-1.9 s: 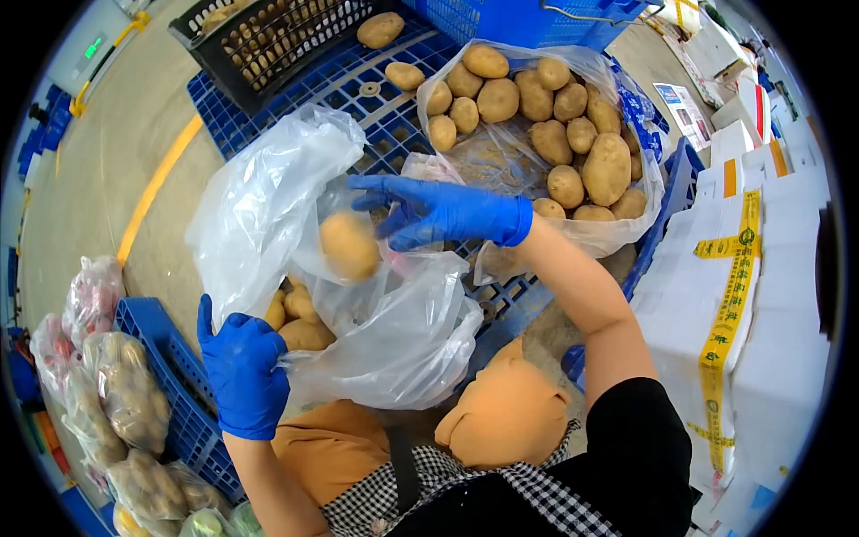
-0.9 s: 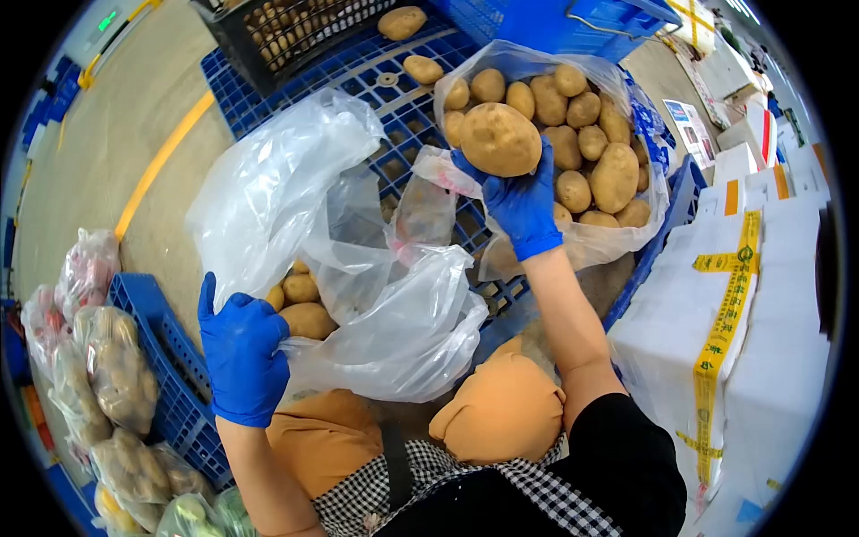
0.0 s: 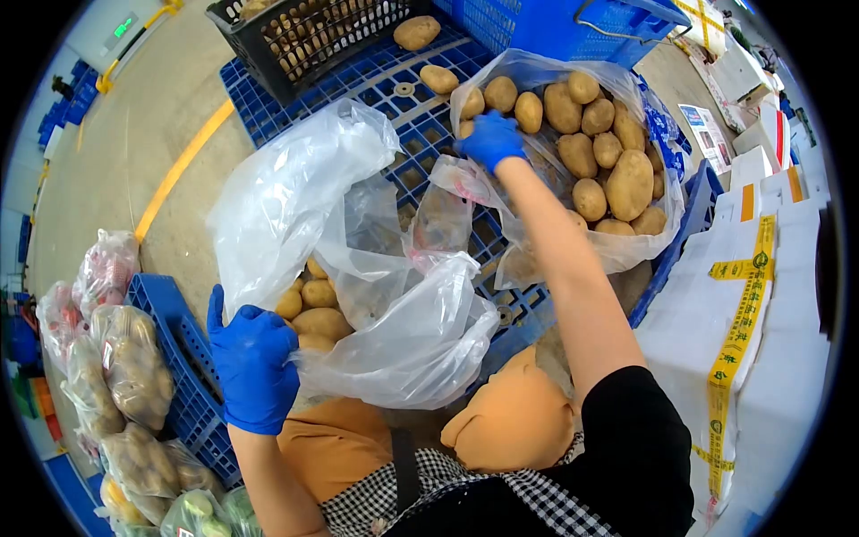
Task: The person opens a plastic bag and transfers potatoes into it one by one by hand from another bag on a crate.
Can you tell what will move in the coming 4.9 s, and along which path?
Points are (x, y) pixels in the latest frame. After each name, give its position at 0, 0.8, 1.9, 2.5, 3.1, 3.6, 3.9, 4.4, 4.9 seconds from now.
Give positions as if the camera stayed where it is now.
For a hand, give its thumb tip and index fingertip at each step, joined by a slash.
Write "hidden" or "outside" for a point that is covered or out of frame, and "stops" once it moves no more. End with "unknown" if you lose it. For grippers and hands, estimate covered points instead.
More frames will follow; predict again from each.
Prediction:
large translucent plastic bag: (336, 268) (337, 264) (350, 262) (300, 293) (292, 299) (326, 277) (286, 315) (214, 288) (216, 297)
pair of small potatoes: (468, 130) (534, 150) hidden hidden hidden hidden hidden hidden hidden
large lumpy potato: (577, 154) hidden (558, 153) hidden hidden hidden hidden hidden hidden
left hand: (279, 348)/(292, 348) (276, 348)/(288, 344) (276, 340)/(287, 340) (248, 353)/(262, 355) (249, 365)/(259, 359) (262, 387)/(258, 375) (234, 377)/(238, 373) (260, 388)/(263, 397) (224, 365)/(229, 362)
right hand: (465, 140)/(485, 115) (575, 144)/(517, 124) (594, 144)/(530, 132) (304, 310)/(287, 283) (314, 274)/(283, 262) (378, 259)/(369, 254) (428, 175)/(420, 185) (295, 280)/(293, 266) (269, 270)/(260, 237)

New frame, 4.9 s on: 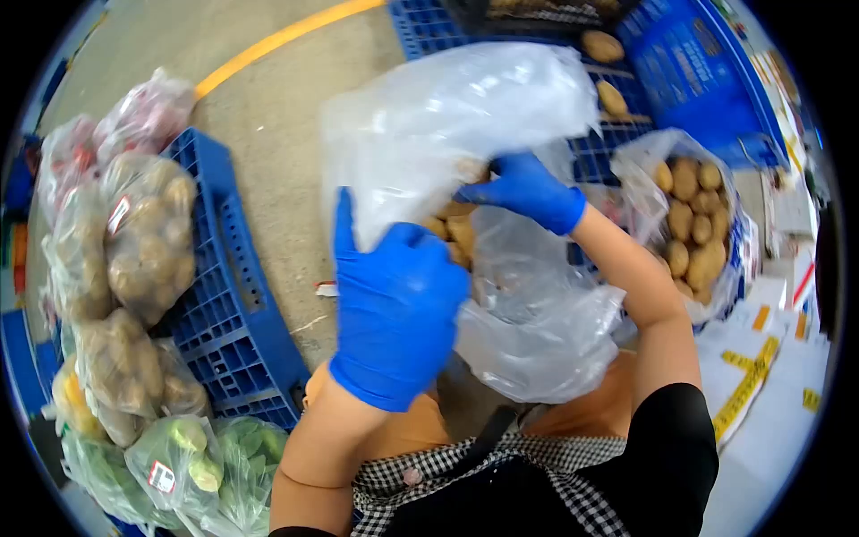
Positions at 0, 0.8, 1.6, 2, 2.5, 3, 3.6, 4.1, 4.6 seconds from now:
large translucent plastic bag: (470, 201) (606, 278) (588, 246) (591, 245) (591, 268) (512, 280) (519, 304) (545, 265) (561, 244)
round potato: (470, 175) (631, 222) hidden hidden hidden hidden hidden hidden hidden
pair of oval potatoes: (662, 177) (662, 177) (662, 177) (640, 162) (696, 208) (680, 235) (404, 238) hidden hidden
pair of potatoes, round and long: hidden (685, 284) (685, 284) (685, 284) (685, 284) (685, 284) (685, 284) (685, 284) (666, 282)
left hand: (435, 293)/(448, 292) (605, 350)/(621, 261) (575, 377)/(593, 354) (588, 378)/(602, 356) (593, 391)/(594, 365) (514, 400)/(514, 364) (519, 419)/(526, 406) (519, 410)/(526, 395) (538, 381)/(542, 371)
right hand: (464, 192)/(461, 152) (650, 200)/(619, 194) (642, 253)/(621, 251) (635, 176)/(643, 157) (719, 214)/(694, 189) (717, 242)/(663, 199) (411, 216)/(395, 197) (698, 227)/(686, 218) (659, 304)/(667, 288)

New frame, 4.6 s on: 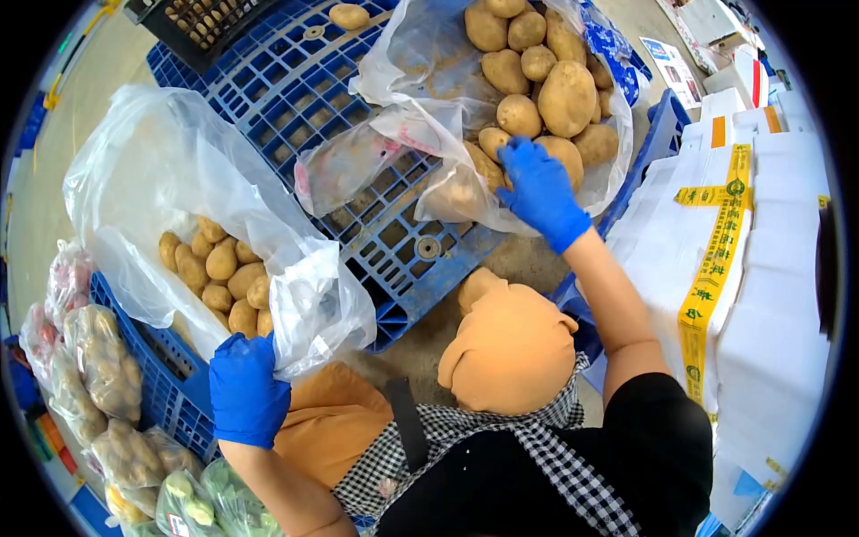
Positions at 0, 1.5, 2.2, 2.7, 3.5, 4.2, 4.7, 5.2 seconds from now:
large translucent plastic bag: (215, 235) (175, 283) (204, 252) (162, 255) (192, 264) (188, 252) stops
pair of potatoes, round and long: (491, 153) (183, 221) hidden hidden hidden hidden hidden hidden
oblong potato: hidden hidden hidden (500, 88) (230, 340) hidden hidden hidden
round potato: (459, 196) (459, 196) (459, 196) (459, 196) (425, 172) (395, 153) hidden hidden
broad tapered potato: hidden (499, 113) (499, 113) (499, 113) (499, 113) (499, 113) (484, 103) (422, 99)
left hand: (279, 364)/(273, 355) (264, 379)/(263, 357) (257, 382)/(267, 362) (272, 369)/(274, 361) (260, 390)/(263, 382) (271, 374)/(275, 364) (263, 385)/(266, 376) (267, 383)/(270, 374)
right hand: (505, 184)/(501, 159) (223, 152)/(194, 178) (472, 174)/(470, 163) (495, 92)/(490, 75) (349, 178)/(346, 162) (405, 188)/(385, 71) (478, 108)/(464, 64) (462, 71)/(404, 70)

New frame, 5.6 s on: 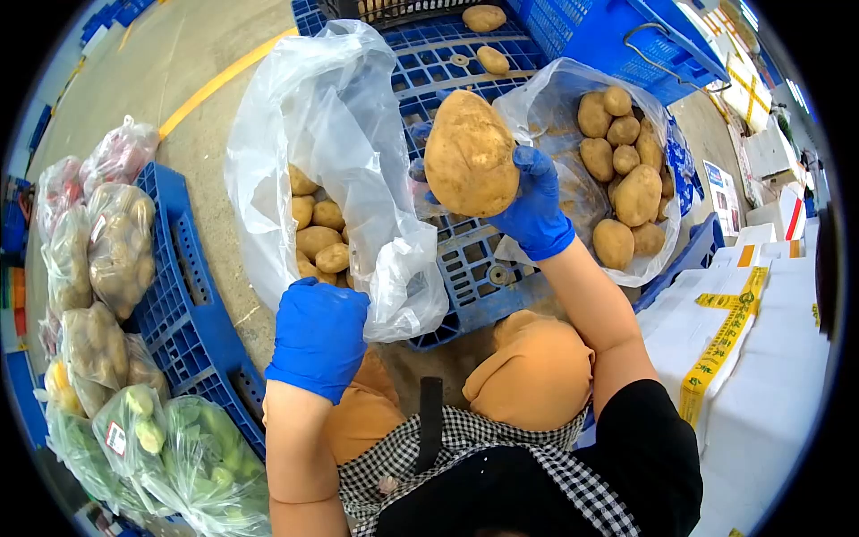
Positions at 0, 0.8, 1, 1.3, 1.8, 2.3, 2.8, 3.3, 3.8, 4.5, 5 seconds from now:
large translucent plastic bag: (329, 188) (359, 165) (368, 170) (376, 173) (352, 179) (323, 200) (357, 190) (346, 193) (356, 191) (354, 190) (291, 220)
very large long potato: (638, 195) (638, 195) (640, 186) (640, 193) (587, 163) hidden hidden hidden hidden hidden hidden
large round potato: (613, 243) (613, 243) (613, 243) (613, 243) (613, 243) (613, 243) (611, 232) (586, 181) hidden hidden hidden
large brown potato: (647, 239) (647, 239) (647, 239) (647, 239) (647, 239) (647, 239) (647, 239) (647, 239) (647, 239) (622, 185) (346, 230)
left hand: (344, 326)/(353, 317) (348, 320)/(353, 313) (351, 323)/(357, 317) (353, 315)/(359, 307) (345, 327)/(349, 324) (333, 338)/(336, 328) (329, 320)/(329, 309) (323, 321)/(332, 313) (326, 331)/(325, 318) (330, 322)/(334, 313) (343, 326)/(343, 324)
right hand: (517, 149)/(446, 122) (471, 64)/(482, 22) (621, 176)/(660, 166) (660, 196)/(653, 185) (640, 205)/(606, 147) (403, 225)/(376, 193) (597, 238)/(633, 217) (632, 175)/(566, 145) (596, 203)/(599, 184) (663, 179)/(620, 139) (324, 188)/(324, 217)

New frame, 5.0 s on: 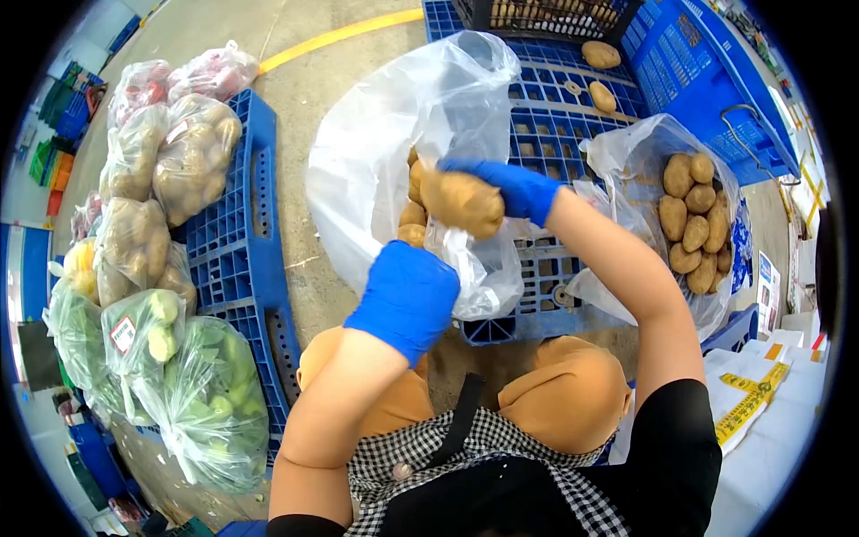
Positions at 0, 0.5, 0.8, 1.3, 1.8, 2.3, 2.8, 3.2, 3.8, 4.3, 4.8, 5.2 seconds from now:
large translucent plastic bag: (413, 175) (411, 158) (444, 146) (495, 156) (486, 156) (468, 164) (462, 166) (462, 163) (437, 175) (476, 161) (463, 166) (475, 165)
rough oval potato: hidden hidden (699, 243) (710, 231) (686, 202) hidden hidden hidden hidden hidden hidden hidden
tapered potato: (672, 217) (672, 217) (672, 217) (672, 217) (672, 217) (672, 217) (627, 181) hidden hidden hidden hidden hidden
slim oval potato: hidden hidden hidden hidden hidden hidden hidden (667, 207) (549, 146) hidden hidden hidden
pale oval potato: hidden hidden hidden hidden hidden (638, 150) (638, 150) (638, 150) (638, 150) (634, 156) (628, 166) (458, 202)
left hand: (430, 290)/(429, 288) (429, 285)/(427, 284) (437, 280)/(444, 273) (437, 267)/(443, 260) (449, 269)/(453, 262) (421, 280)/(428, 273) (421, 286)/(429, 278) (417, 288)/(425, 278) (439, 279)/(445, 273) (436, 284)/(442, 277) (438, 290)/(444, 282) (430, 295)/(444, 283)
right hand: (449, 159)/(433, 186) (393, 118)/(386, 74) (428, 225)/(425, 216) (687, 228)/(706, 208) (689, 224)/(685, 214) (598, 170)/(608, 145) (656, 177)/(627, 160) (562, 168)/(562, 138) (568, 146)/(545, 139) (622, 151)/(627, 140) (635, 145)/(599, 137) (636, 163)/(649, 146)

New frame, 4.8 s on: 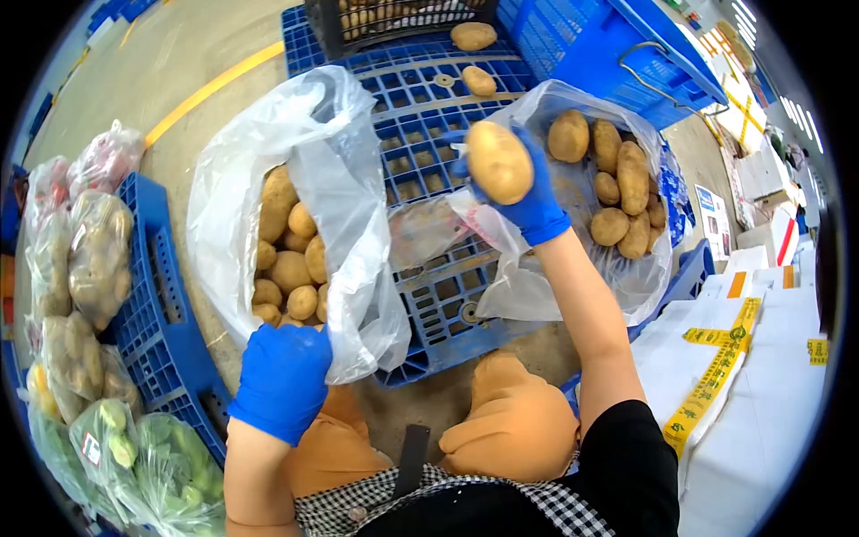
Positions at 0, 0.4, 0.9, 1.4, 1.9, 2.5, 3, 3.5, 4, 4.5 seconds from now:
large translucent plastic bag: (298, 228) (312, 221) (317, 218) (265, 259) (321, 214) (318, 223) (255, 270) (296, 237) (317, 229) (280, 225)
pale oval potato: (498, 161) (300, 270) (300, 270) hidden hidden hidden hidden hidden hidden hidden
plump brown potato: (568, 136) (568, 136) (574, 156) (347, 194) hidden hidden hidden hidden hidden hidden
long rough potato: (632, 177) (632, 177) (632, 177) (632, 177) (630, 165) (614, 182) (282, 268) hidden hidden hidden
blemished round potato: (608, 226) (608, 226) (608, 226) (608, 226) (608, 226) (608, 226) (608, 226) (608, 226) (549, 199) outside
left hand: (307, 368)/(309, 359) (300, 376)/(311, 360) (308, 369)/(317, 358) (299, 378)/(301, 376) (299, 374)/(314, 360) (311, 364)/(318, 359) (315, 382)/(315, 377) (305, 369)/(309, 362) (301, 379)/(303, 367) (329, 358)/(326, 350)
right hand: (506, 131)/(460, 136) (521, 147)/(535, 123) (592, 141)/(576, 133) (358, 164)/(330, 170) (611, 178)/(641, 164) (651, 179)/(611, 155) (295, 279)/(288, 256) (197, 211)/(195, 174) (548, 208)/(548, 175) outside

